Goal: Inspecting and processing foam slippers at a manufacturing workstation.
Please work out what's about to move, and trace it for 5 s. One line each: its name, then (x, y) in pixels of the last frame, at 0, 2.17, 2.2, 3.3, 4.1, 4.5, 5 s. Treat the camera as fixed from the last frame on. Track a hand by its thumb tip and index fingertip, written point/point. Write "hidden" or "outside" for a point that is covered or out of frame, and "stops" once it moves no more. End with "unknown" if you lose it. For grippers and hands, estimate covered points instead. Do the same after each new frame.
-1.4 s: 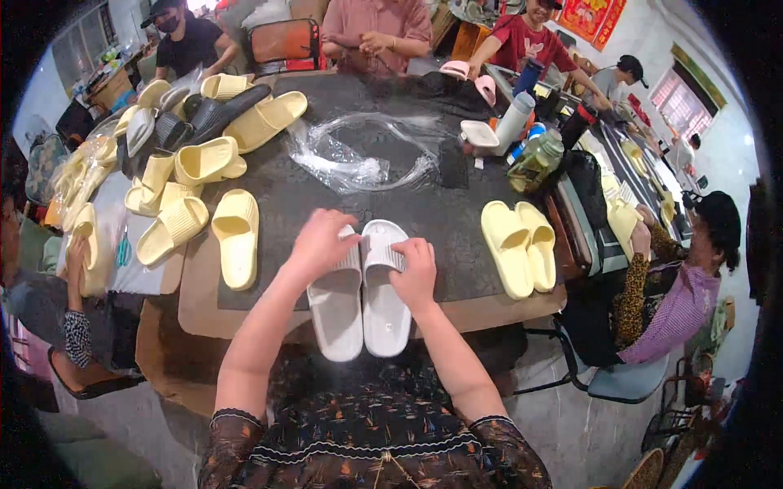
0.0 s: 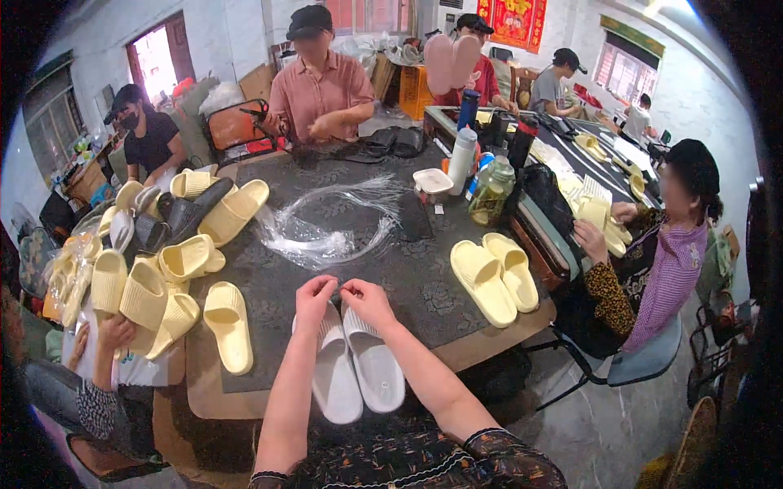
left hand: (334, 282)/(334, 278) (339, 286)/(339, 284) (339, 287)/(340, 286) (339, 287)/(339, 286) (340, 276)/(341, 275) (321, 276)/(318, 268) (163, 331)/(138, 305)
right hand: (344, 292)/(344, 290) (350, 285)/(349, 286) (349, 286)/(348, 286) (350, 287)/(350, 288) (358, 277)/(358, 276) (348, 366)/(366, 361) (328, 358)/(354, 348)

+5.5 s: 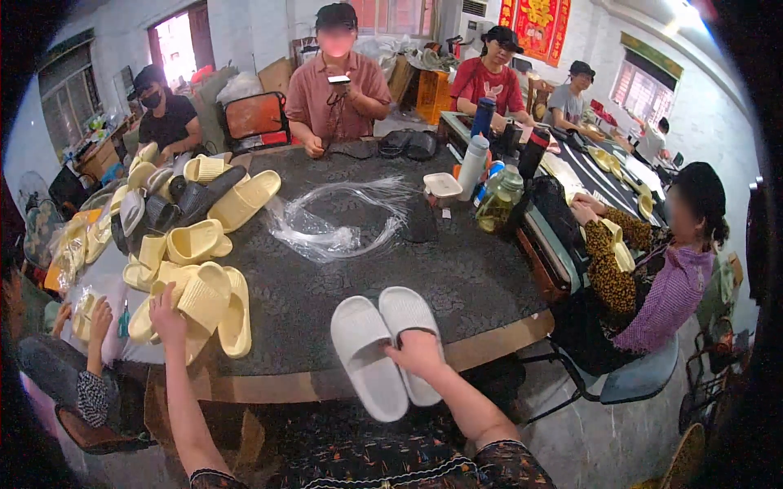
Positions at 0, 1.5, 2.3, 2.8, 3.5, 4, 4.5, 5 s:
pair of white foam slippers: (387, 351) (490, 295) stops
pair of yellow foam slippers: (184, 306) (343, 348) (347, 349) stops
thin clear plastic string: hidden hidden hidden (354, 302) (336, 284) (327, 283) (336, 279) (332, 278)
left hand: (171, 309)/(170, 283) (337, 350)/(319, 318) (336, 312)/(327, 296) (343, 301)/(337, 300) (320, 278)/(321, 272) (318, 277)/(318, 272) (328, 283)/(327, 275) (323, 287)/(325, 282)
right hand: (386, 348)/(404, 346) (478, 280)/(427, 257) (359, 319)/(365, 309) (365, 311)/(366, 307) (358, 301)/(361, 295) (337, 283)/(338, 282) (343, 275)/(343, 278) (340, 272)/(345, 262)

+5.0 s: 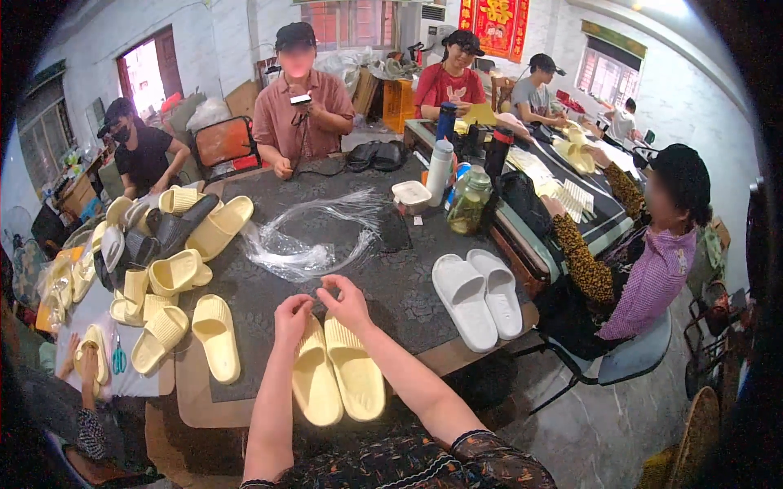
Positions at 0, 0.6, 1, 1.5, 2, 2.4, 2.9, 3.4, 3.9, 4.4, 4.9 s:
pair of yellow foam slippers: (93, 356) (93, 356) (93, 356) (93, 356) (93, 356) (93, 356) (93, 356) (93, 356) (93, 356) (93, 356) (186, 330)
left hand: (308, 305)/(310, 300) (316, 308)/(315, 305) (321, 308)/(321, 304) (320, 306)/(319, 302) (325, 306)/(326, 305) (322, 302)/(323, 301) (317, 300)/(317, 300) (319, 302)/(319, 301) (314, 293)/(315, 293) (234, 308)/(229, 296) (182, 340)/(162, 304)
right hand: (323, 289)/(327, 279) (329, 297)/(331, 292) (332, 298)/(336, 299) (334, 303)/(337, 299) (335, 302)/(338, 301) (336, 298)/(339, 299) (336, 298)/(341, 298) (338, 299)/(341, 298) (338, 293)/(340, 292) (347, 368)/(353, 364) (329, 355)/(346, 349)

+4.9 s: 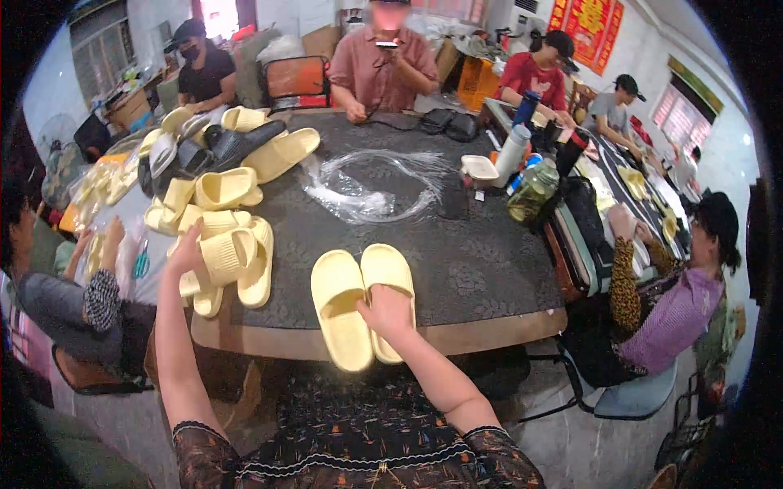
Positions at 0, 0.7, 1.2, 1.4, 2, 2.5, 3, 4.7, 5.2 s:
pair of yellow foam slippers: (363, 307) (510, 268) stops
pair of yellow foam slippers: (218, 247) (323, 289) (364, 310) stops
left hand: (209, 258)/(197, 219) (306, 270)/(316, 244) (358, 319)/(352, 271) (339, 275)/(331, 258) (330, 267)/(333, 267) (329, 263)/(328, 262) (358, 240)/(357, 238) (363, 246)/(363, 246) (359, 249)/(360, 250)
right hand: (358, 301)/(375, 299) (489, 254)/(510, 238) (402, 295)/(400, 268) (399, 294)/(399, 270) (397, 296)/(398, 272) (398, 295)/(399, 270) (386, 295)/(395, 273) (371, 247)/(372, 249) (366, 252)/(367, 253)

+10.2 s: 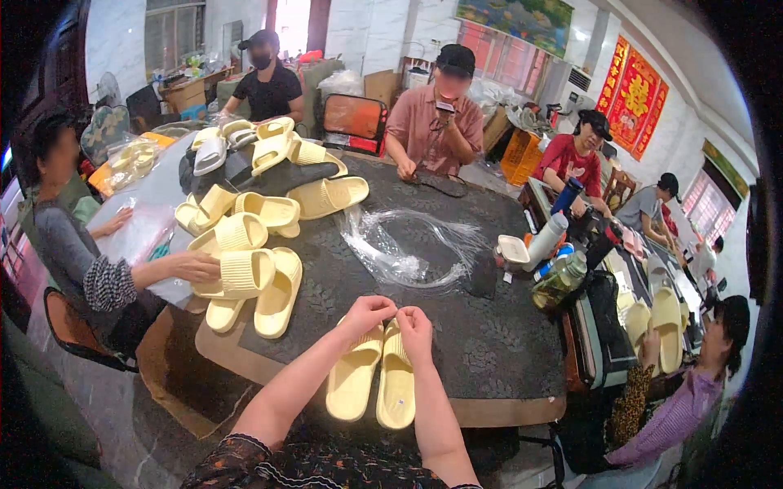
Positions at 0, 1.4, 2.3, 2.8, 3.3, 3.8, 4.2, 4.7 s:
left hand: (395, 310)/(396, 312) (387, 307)/(388, 307) (399, 311)/(401, 311) (400, 304)/(401, 302) (396, 297)/(396, 298) (396, 298)/(397, 296) (398, 300)/(398, 299) (386, 290)/(389, 288)
right hand: (400, 314)/(400, 314) (395, 312)/(395, 313) (404, 314)/(405, 315) (408, 310)/(408, 312) (405, 316)/(410, 311) (387, 372)/(404, 373) (373, 358)/(394, 361) (377, 356)/(395, 360)

